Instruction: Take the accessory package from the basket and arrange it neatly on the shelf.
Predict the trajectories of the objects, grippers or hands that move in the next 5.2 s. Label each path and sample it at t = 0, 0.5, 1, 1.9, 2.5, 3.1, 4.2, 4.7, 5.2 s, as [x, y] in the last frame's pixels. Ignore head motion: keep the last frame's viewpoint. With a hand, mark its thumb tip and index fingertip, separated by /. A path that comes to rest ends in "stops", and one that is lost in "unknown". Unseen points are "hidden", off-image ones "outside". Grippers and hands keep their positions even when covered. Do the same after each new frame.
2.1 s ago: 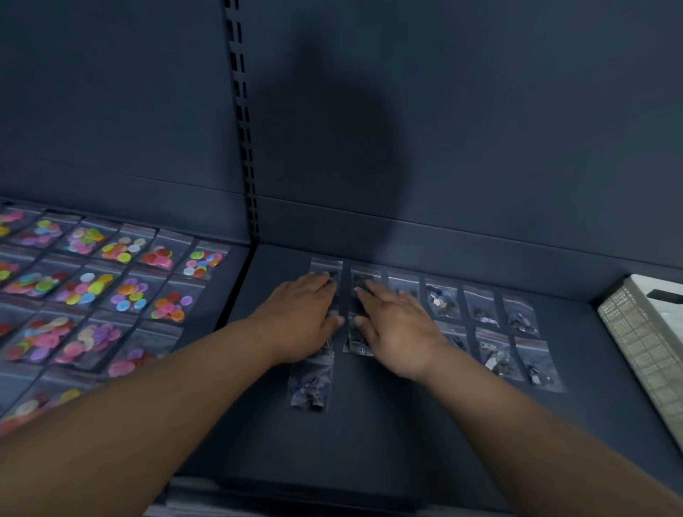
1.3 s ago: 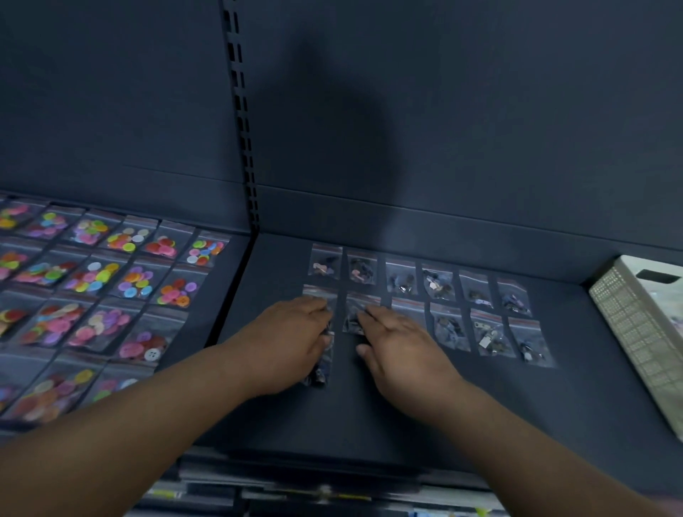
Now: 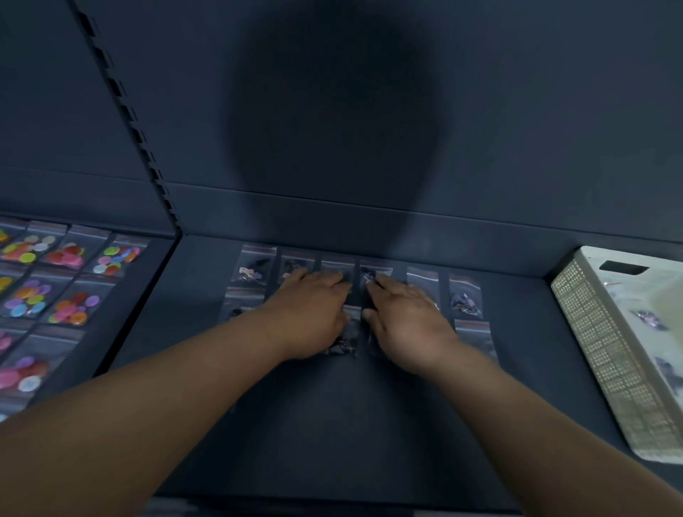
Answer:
clear zip bag of pink and dark zipper pulls: hidden [666, 383] [666, 383] [666, 383] [666, 383] [666, 383] [633, 358] [635, 355] outside
clear zip bag of dark zipper pulls: hidden hidden [675, 375] [675, 375] [675, 375] [675, 375] [603, 348] [599, 353] outside
left hand: [352, 310]/[354, 274] [429, 310]/[426, 278] [441, 315]/[434, 282] [409, 370]/[406, 326] [380, 357]/[360, 314] [404, 339]/[394, 287] outside/[636, 312] [675, 333]/[640, 303] outside/[657, 285]
right hand: [363, 305]/[367, 273] [445, 303]/[449, 275] [448, 309]/[448, 280] [423, 362]/[415, 320] [450, 359]/[453, 322] [443, 342]/[440, 298] [644, 378]/[607, 330] [619, 339]/[600, 312] [681, 303]/outside

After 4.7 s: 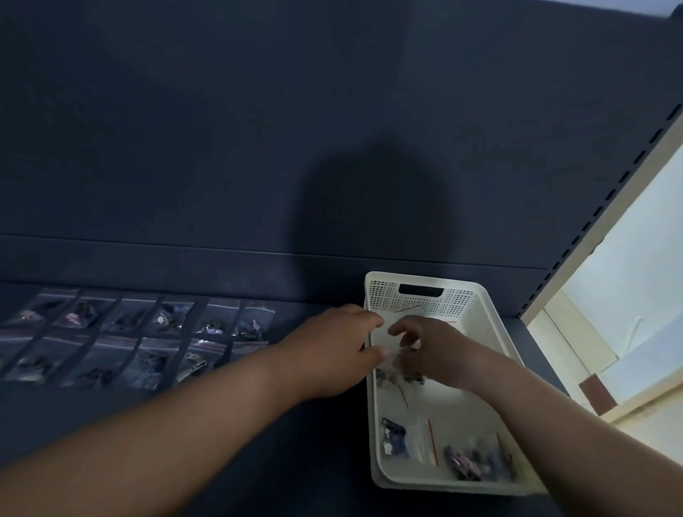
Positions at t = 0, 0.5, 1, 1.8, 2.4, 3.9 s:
clear zip bag of pink and dark zipper pulls: [413, 374] [455, 339] [287, 293] outside [45, 418] [44, 415]
clear zip bag of dark zipper pulls: [388, 375] [423, 331] [215, 306] outside hidden hidden
left hand: [391, 344]/[385, 319] [388, 325]/[383, 300] [229, 303]/[213, 288] outside outside outside
right hand: [393, 359]/[387, 333] [412, 316]/[414, 313] [282, 290]/[269, 281] outside [17, 404]/[9, 389] outside

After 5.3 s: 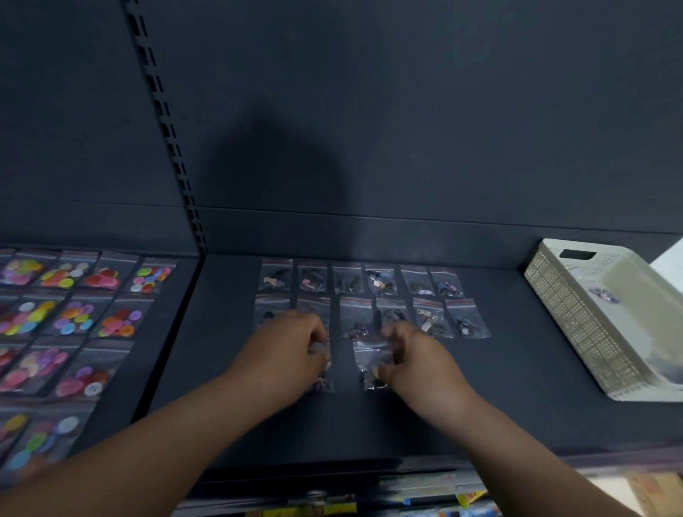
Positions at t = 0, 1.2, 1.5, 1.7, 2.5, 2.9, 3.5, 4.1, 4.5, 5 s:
clear zip bag of dark zipper pulls: [372, 365] [393, 372] stops
clear zip bag of yellow and black zipper pulls: [603, 294] [603, 294] [604, 290] [605, 287] [607, 275] [577, 247] [442, 288] [442, 295] [431, 317] [443, 323]
clear zip bag of red and gray zipper pulls: hidden [576, 277] [576, 277] [576, 277] [603, 253] [606, 268] [463, 317] [467, 326] [470, 339] [482, 343]
left hand: [332, 343]/[329, 337] [435, 303]/[434, 288] [554, 298]/[545, 274] [618, 304]/[603, 275] [624, 292]/[599, 274] [605, 258]/[588, 255] [455, 297]/[443, 294] [453, 311]/[444, 302] [437, 326]/[430, 317] [442, 330]/[439, 326]
right hand: [376, 365]/[376, 337] [468, 320]/[462, 304] [607, 285]/[604, 273] [636, 287]/[629, 279] [592, 259]/[598, 262] [583, 251]/[586, 252] [452, 288]/[465, 299] [451, 315]/[465, 317] [472, 344]/[463, 335] [443, 337]/[440, 324]

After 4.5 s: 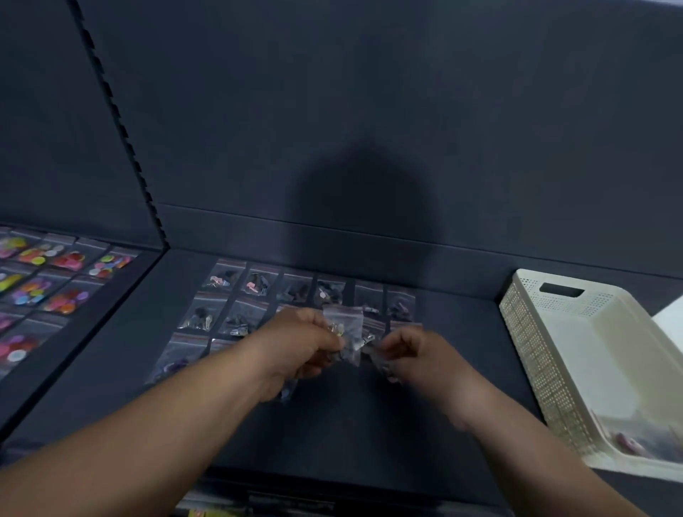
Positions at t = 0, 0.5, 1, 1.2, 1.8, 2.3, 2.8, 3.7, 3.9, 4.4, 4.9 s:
clear zip bag of yellow and black zipper pulls: [344, 333] [354, 340] [328, 384] [323, 385] [317, 385] [334, 395] stops
clear zip bag of red and gray zipper pulls: [384, 362] [395, 368] [406, 374] [410, 376] [410, 376] [405, 376] [406, 380] [394, 364] [390, 367] [382, 394] [367, 389]
left hand: [346, 343]/[336, 332] [350, 347]/[345, 343] [288, 356]/[296, 343] [287, 368]/[296, 362] [299, 365]/[301, 353] [325, 363]/[322, 350] [382, 375]/[393, 343] [396, 355]/[389, 345] [386, 380]/[384, 353] [339, 378]/[345, 366] [339, 379]/[344, 367]
right hand: [390, 369]/[377, 357] [345, 355]/[347, 341] [349, 357]/[350, 350] [328, 383]/[320, 369] [319, 389]/[311, 371] [404, 388]/[398, 374] [405, 379]/[407, 379] [391, 357]/[397, 348] [394, 368]/[398, 352] [379, 406]/[373, 390] [359, 399]/[355, 381]

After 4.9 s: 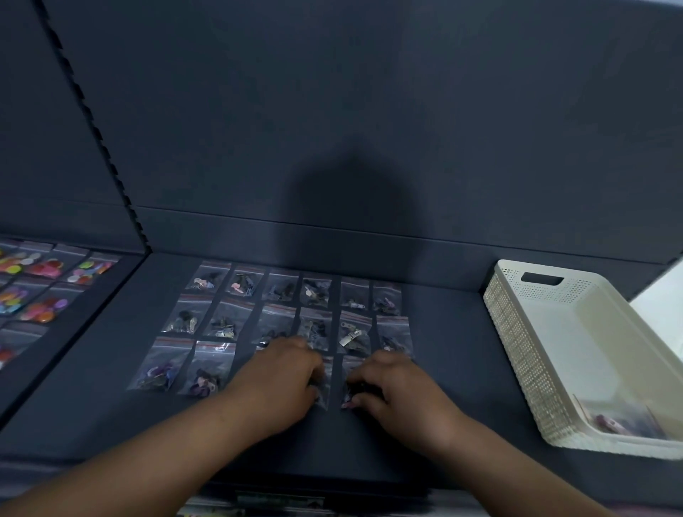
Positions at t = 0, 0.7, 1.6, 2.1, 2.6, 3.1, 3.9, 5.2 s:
clear zip bag of light pink zipper pulls: [608, 423] [608, 423] [615, 338] [600, 301] [611, 306] [458, 307] [413, 344] [399, 392]
clear zip bag of gray and black zipper pulls: [638, 420] [638, 420] [613, 352] [600, 316] [582, 319] [432, 342] [362, 345] [359, 342]
clear zip bag of blue-gray zipper pulls: hidden hidden [568, 369] [559, 335] [604, 406] stops
left hand: [326, 375]/[331, 364] [506, 333]/[508, 305] [595, 369]/[558, 322] [571, 308]/[574, 308] [557, 308]/[566, 299] [446, 322]/[440, 323] [367, 327]/[367, 327] [352, 349]/[363, 321]
right hand: [346, 394]/[342, 377] [556, 339]/[549, 318] [613, 356]/[612, 339] [594, 315]/[604, 301] [595, 304]/[614, 302] [447, 308]/[448, 283] [421, 358]/[420, 346] [380, 333]/[373, 328]

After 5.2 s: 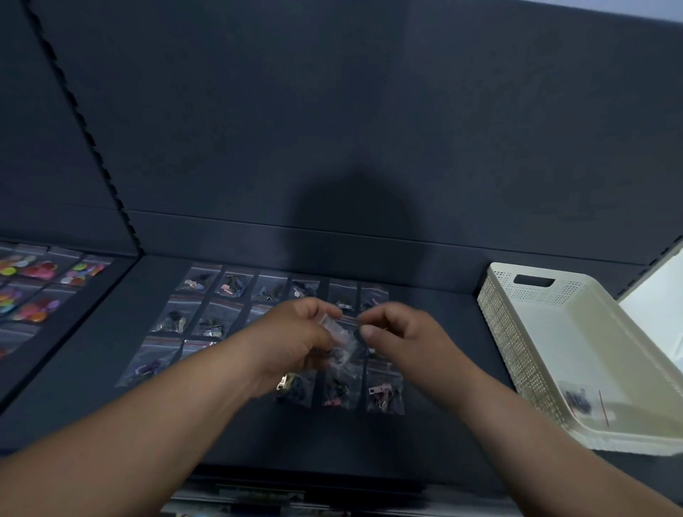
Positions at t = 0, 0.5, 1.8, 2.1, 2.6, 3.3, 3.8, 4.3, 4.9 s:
clear zip bag of gray and black zipper pulls: [339, 339] [243, 327] [117, 433] [121, 436] [115, 375] [124, 378] [122, 389] [115, 424] [119, 429]
left hand: [334, 347]/[346, 320] [239, 343]/[240, 340] [106, 414]/[90, 413] [97, 451]/[98, 425] [93, 397]/[94, 369] [95, 394]/[98, 387] [98, 397]/[92, 394] [101, 411]/[116, 394] [129, 390]/[163, 352]
right hand: [360, 330]/[354, 326] [242, 350]/[246, 334] [134, 396]/[139, 381] [134, 415]/[140, 393] [121, 359]/[114, 358] [137, 354]/[123, 362] [124, 406]/[127, 386] [111, 414]/[119, 405] [182, 392]/[186, 359]

